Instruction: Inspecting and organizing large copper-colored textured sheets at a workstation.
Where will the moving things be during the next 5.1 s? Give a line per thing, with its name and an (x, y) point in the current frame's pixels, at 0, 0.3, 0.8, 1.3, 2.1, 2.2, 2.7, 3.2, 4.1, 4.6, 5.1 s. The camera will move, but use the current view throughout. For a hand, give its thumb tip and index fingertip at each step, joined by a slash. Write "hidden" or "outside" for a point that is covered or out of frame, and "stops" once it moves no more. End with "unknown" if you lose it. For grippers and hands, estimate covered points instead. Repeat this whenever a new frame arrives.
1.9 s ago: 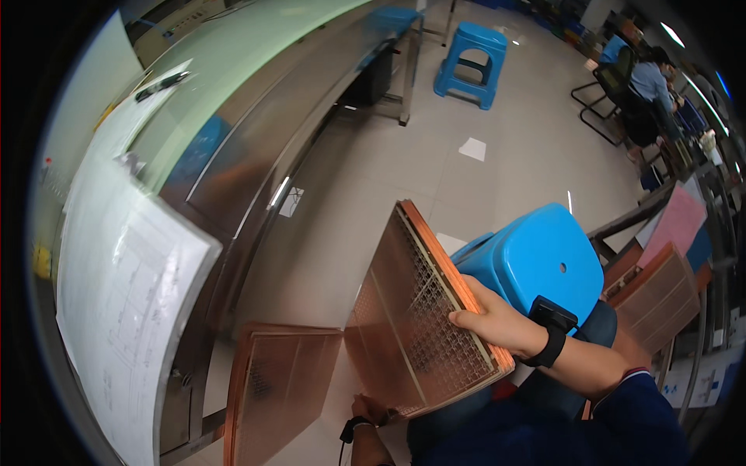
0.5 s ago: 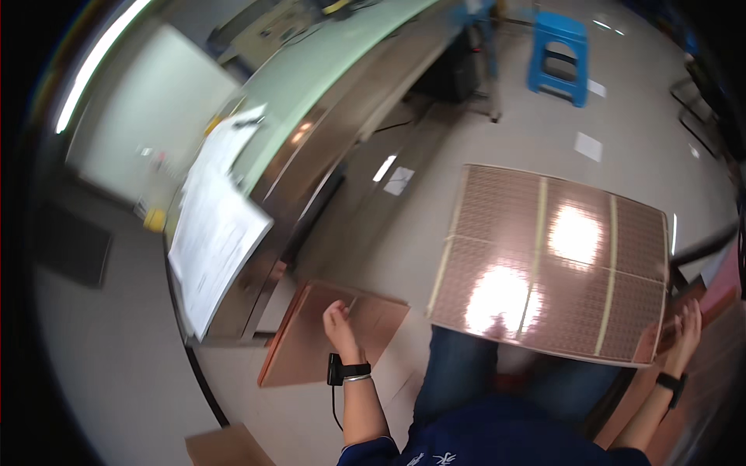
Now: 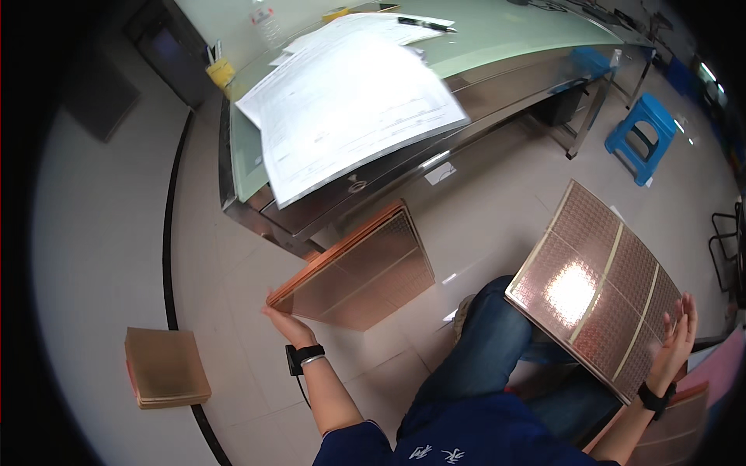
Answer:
stack of copper sheets: (359, 270) (358, 272) (374, 271) (448, 277) (449, 263) (448, 261) (469, 276) (494, 299) (475, 287) (535, 277) (607, 292)
left hand: (260, 309)/(271, 290) (285, 301)/(285, 296) (322, 305)/(313, 304) (462, 311)/(445, 303) (493, 297)/(486, 284) (492, 296)/(485, 284) (415, 282)/(420, 278) (401, 328)/(400, 335) (400, 341)/(410, 348) (400, 313)/(409, 321) (453, 237)/(459, 257)
right hand: (686, 317)/(690, 298) (649, 300)/(652, 278) (599, 293)/(598, 270) (492, 266)/(482, 262) (505, 246)/(502, 253) (505, 244)/(501, 251) (514, 239)/(511, 247) (514, 241)/(510, 249) (500, 235)/(508, 251) (614, 287)/(610, 305) (665, 383)/(658, 372)

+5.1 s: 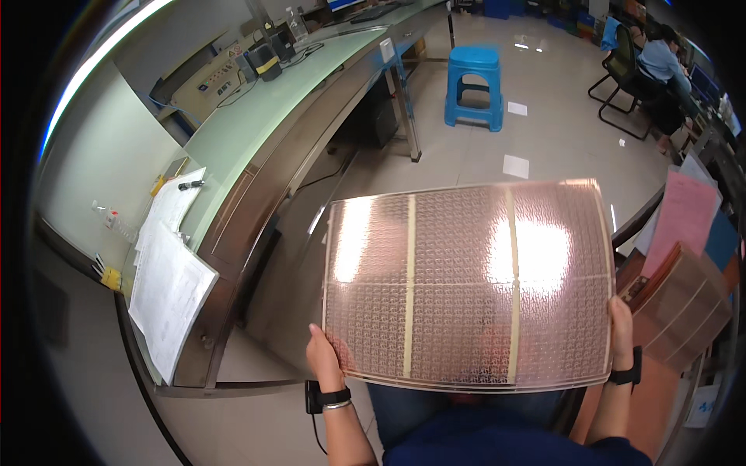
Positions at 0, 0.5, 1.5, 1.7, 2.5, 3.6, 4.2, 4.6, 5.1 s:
stack of copper sheets: (464, 285) (501, 289) (490, 285) (495, 289) hidden (397, 293) stops
copper patterned sheet: hidden hidden (492, 282) (493, 282) (542, 304) (531, 260) (553, 244) (545, 238) (516, 294)
left hand: (312, 325)/(333, 333) (356, 309)/(352, 323) (366, 304)/(363, 315) (359, 299)/(358, 310) (357, 292)/(375, 295) (433, 303)/(444, 285) (403, 301)/(442, 289) (406, 323)/(408, 300) (363, 299)/(373, 297)

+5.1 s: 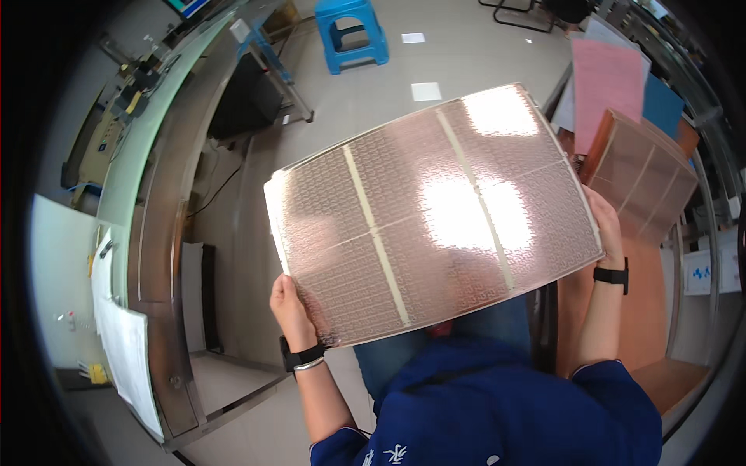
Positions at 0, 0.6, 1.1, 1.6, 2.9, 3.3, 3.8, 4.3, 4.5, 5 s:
copper patterned sheet: (431, 212) (456, 213) (463, 209) (437, 139) (408, 183) (403, 197) (406, 202) (418, 173) (413, 127) (406, 184)
left hand: (285, 277)/(295, 271) (285, 276)/(290, 270) (285, 273)/(293, 267) (209, 267)/(207, 247) (346, 248)/(331, 216) (302, 255)/(305, 234) (292, 264)/(294, 243) (264, 272)/(299, 236) (320, 280)/(333, 244) (274, 279)/(277, 276)
right hand: (591, 195)/(577, 185) (594, 203)/(579, 192) (600, 207)/(585, 192) (629, 177)/(627, 161) (591, 187)/(567, 175) (565, 200)/(542, 195) (564, 205)/(534, 203) (550, 169)/(534, 146) (531, 185)/(524, 157) (622, 178)/(601, 157)

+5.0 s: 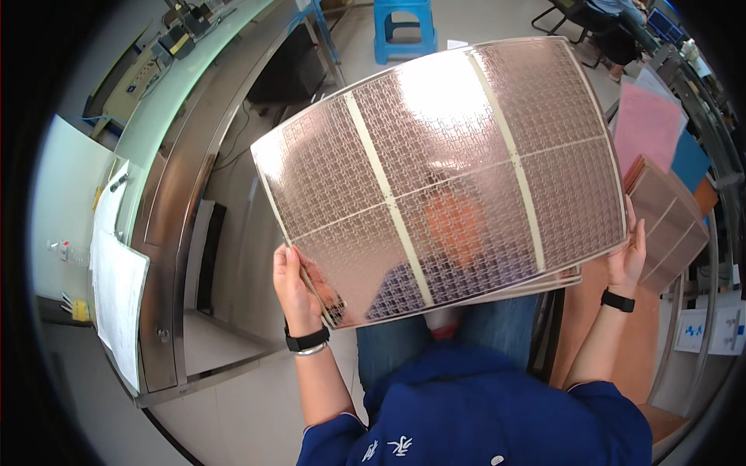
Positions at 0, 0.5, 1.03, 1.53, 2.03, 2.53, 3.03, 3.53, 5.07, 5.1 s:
copper patterned sheet: (449, 181) (450, 223) (470, 220) (472, 218) (454, 261) (432, 224) (431, 158) (454, 199) (457, 173) (456, 174)
left hand: (292, 249)/(295, 246) (294, 257)/(300, 251) (287, 257)/(289, 251) (276, 261)/(279, 253) (237, 226)/(243, 210) (254, 236)/(290, 200) (378, 246)/(387, 223) (339, 254)/(355, 238) (323, 254)/(330, 236) (317, 254)/(323, 236)
right hand: (642, 219)/(626, 196) (604, 224)/(587, 218) (609, 227)/(590, 213) (614, 235)/(600, 219) (629, 220)/(626, 210) (594, 221)/(580, 206) (556, 236)/(547, 217) (581, 216)/(561, 204) (642, 220)/(630, 198) (645, 222)/(633, 201)

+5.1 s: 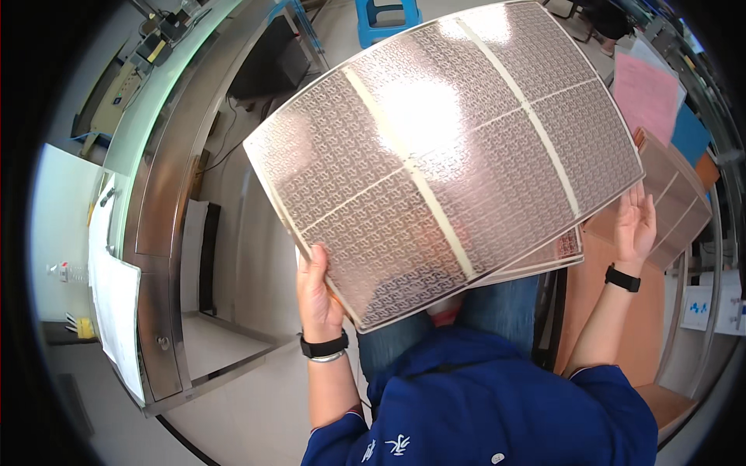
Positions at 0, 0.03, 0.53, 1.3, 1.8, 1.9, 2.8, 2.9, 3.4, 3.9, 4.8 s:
copper patterned sheet: (449, 151) (447, 154) (432, 186) (430, 188) (453, 273) (447, 231) (404, 225) (416, 218) (480, 115) (680, 243) (663, 205)
left hand: (314, 247)/(320, 227) (308, 248)/(313, 228) (261, 263)/(274, 254) (248, 273)/(258, 264) (236, 267)/(228, 245) (262, 257)/(248, 235) (300, 256)/(297, 227) (298, 259)/(294, 229) (297, 259)/(281, 226) (369, 253)/(374, 225) (330, 238)/(338, 221)
right hand: (647, 196)/(633, 172) (650, 197)/(636, 175) (605, 186)/(586, 178) (597, 198)/(582, 183) (622, 158)/(608, 139) (620, 166)/(602, 145) (614, 169)/(588, 146) (618, 171)/(591, 147) (614, 227)/(580, 180) (708, 337)/(710, 320) (657, 220)/(653, 214)

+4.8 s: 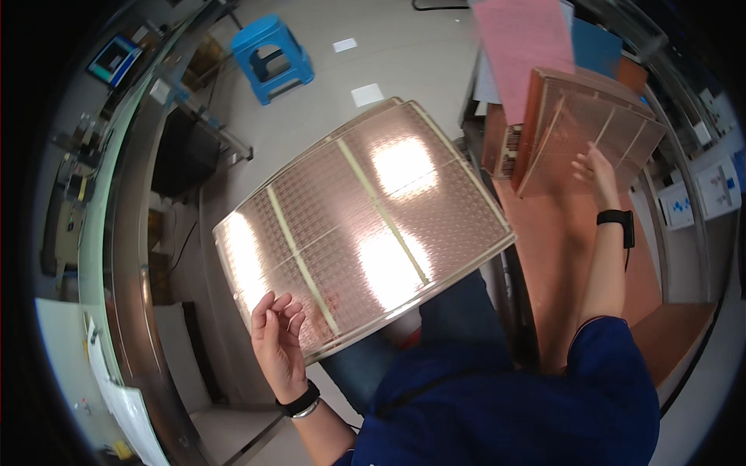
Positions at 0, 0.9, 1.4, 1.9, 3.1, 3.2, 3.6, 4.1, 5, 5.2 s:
copper patterned sheet: (361, 227) (324, 245) (336, 237) (316, 214) (314, 167) (314, 152) (328, 204) (360, 245) (363, 236) (304, 188)
left hand: (267, 314)/(269, 295) (239, 331)/(240, 324) (224, 336)/(229, 320) (195, 345)/(197, 302) (249, 332)/(257, 298) (257, 320)/(264, 293) (239, 334)/(237, 325) (233, 348)/(236, 333) (208, 363)/(218, 342) (192, 365)/(187, 353)
right hand: (595, 149)/(590, 144) (471, 184)/(461, 161) (535, 163)/(520, 145) (529, 177)/(517, 170) (476, 166)/(457, 145) (465, 177)/(445, 153) (591, 142)/(570, 122) (519, 165)/(502, 154) (519, 167)/(500, 155) (550, 142)/(541, 121)

